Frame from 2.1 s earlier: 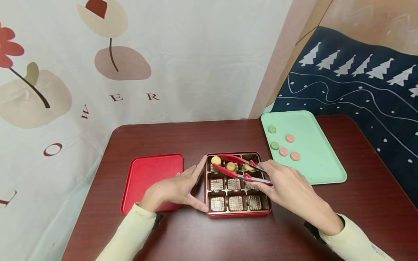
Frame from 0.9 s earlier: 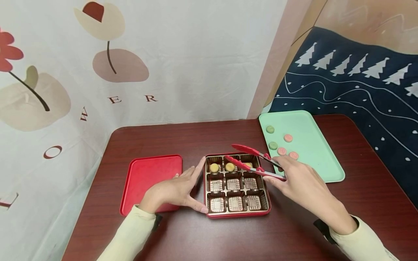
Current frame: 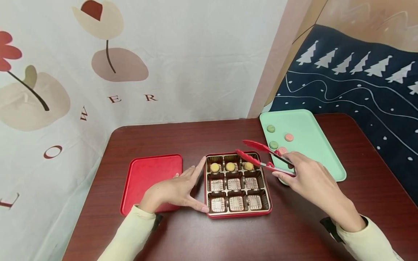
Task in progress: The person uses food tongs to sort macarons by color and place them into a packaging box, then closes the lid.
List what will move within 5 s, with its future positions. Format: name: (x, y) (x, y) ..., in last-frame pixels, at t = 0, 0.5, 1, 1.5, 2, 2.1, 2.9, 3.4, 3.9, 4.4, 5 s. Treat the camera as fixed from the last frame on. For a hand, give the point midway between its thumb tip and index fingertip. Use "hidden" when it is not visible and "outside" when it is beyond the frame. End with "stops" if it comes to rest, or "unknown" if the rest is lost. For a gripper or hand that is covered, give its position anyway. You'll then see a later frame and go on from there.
red food tongs: (268, 158) (275, 155) (281, 155) (287, 154) (293, 154) (294, 153) (296, 153) (298, 153) (296, 153) (296, 152) (296, 156)
right hand: (273, 166) (279, 165) (285, 164) (291, 165) (296, 164) (298, 163) stops

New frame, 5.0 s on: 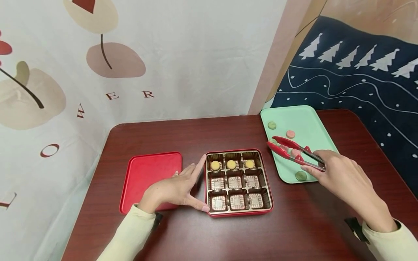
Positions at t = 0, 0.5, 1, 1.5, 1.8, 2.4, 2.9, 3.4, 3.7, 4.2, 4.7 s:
red food tongs: (298, 154) (297, 156) (297, 160) (296, 165) (295, 169) (294, 176) (294, 180) (295, 184) (293, 186) (297, 183) (310, 180)
green macaron: (273, 141) (269, 144) (267, 148) (263, 153) (261, 157) (258, 165) (258, 169) (258, 173) (254, 179) stops
right hand: (302, 164) (302, 166) (304, 170) (302, 176) (301, 180) (300, 187) (300, 192) (299, 195) (299, 196) (305, 193) (318, 191)

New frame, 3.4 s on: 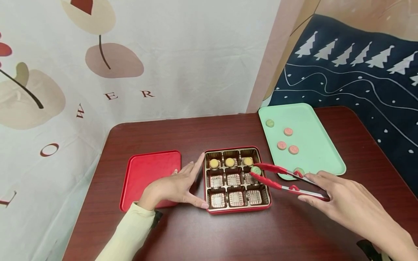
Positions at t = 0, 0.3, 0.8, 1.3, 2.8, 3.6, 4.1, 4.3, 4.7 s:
red food tongs: (292, 181) (291, 182) (294, 179) (307, 177) (327, 179) (331, 179) (330, 181) (330, 180) (327, 175)
green macaron: (298, 172) (298, 172) (298, 172) (298, 172) (298, 172) (298, 172) (300, 171) (301, 170) (297, 163)
right hand: (296, 191) (297, 192) (302, 189) (315, 187) (337, 191) (341, 191) (339, 192) (339, 191) (335, 185)

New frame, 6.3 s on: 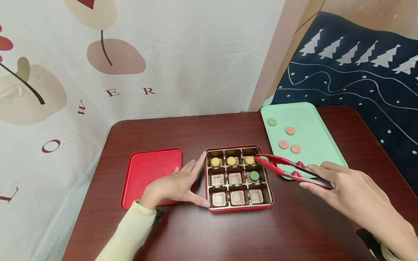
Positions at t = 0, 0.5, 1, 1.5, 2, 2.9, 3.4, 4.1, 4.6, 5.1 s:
red food tongs: (295, 169) (283, 172) (274, 175) (268, 178) (266, 178) (277, 161) (283, 153) (289, 143) (293, 139) (296, 137)
green macaron: (264, 159) (253, 164) (244, 168) (240, 172) (235, 179) stops
right hand: (302, 179) (289, 181) (281, 184) (275, 187) (271, 187) (284, 169) (290, 162) (296, 153) (298, 149) (300, 145)

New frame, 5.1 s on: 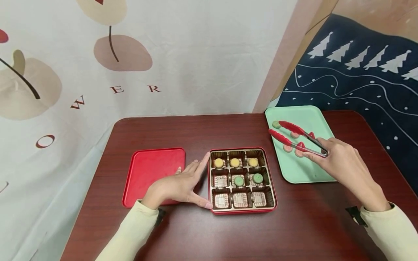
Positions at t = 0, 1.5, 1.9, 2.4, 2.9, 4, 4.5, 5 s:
red food tongs: (301, 140) (300, 137) (299, 135) (299, 136) (303, 137) (298, 148) (292, 154) (286, 162)
green macaron: (276, 124) (276, 124) (276, 124) (276, 124) (278, 124) (263, 131) (255, 137) (248, 145)
right hand: (306, 148) (304, 146) (301, 146) (302, 144) (307, 145) (305, 159) (301, 164) (291, 168)

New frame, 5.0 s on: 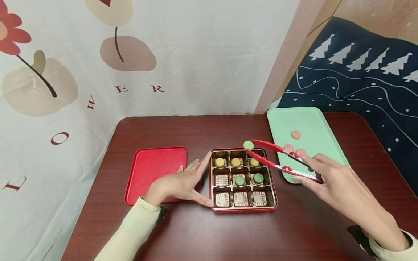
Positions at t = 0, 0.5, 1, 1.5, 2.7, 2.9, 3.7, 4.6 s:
red food tongs: (286, 162) (278, 169) (271, 176) (264, 181) (276, 177) (281, 175) (299, 171) (316, 171)
green macaron: (249, 145) (241, 154) (233, 165) (226, 171) (220, 180) stops
right hand: (291, 168) (285, 177) (276, 185) (270, 190) (284, 187) (286, 185) (306, 183) (321, 184)

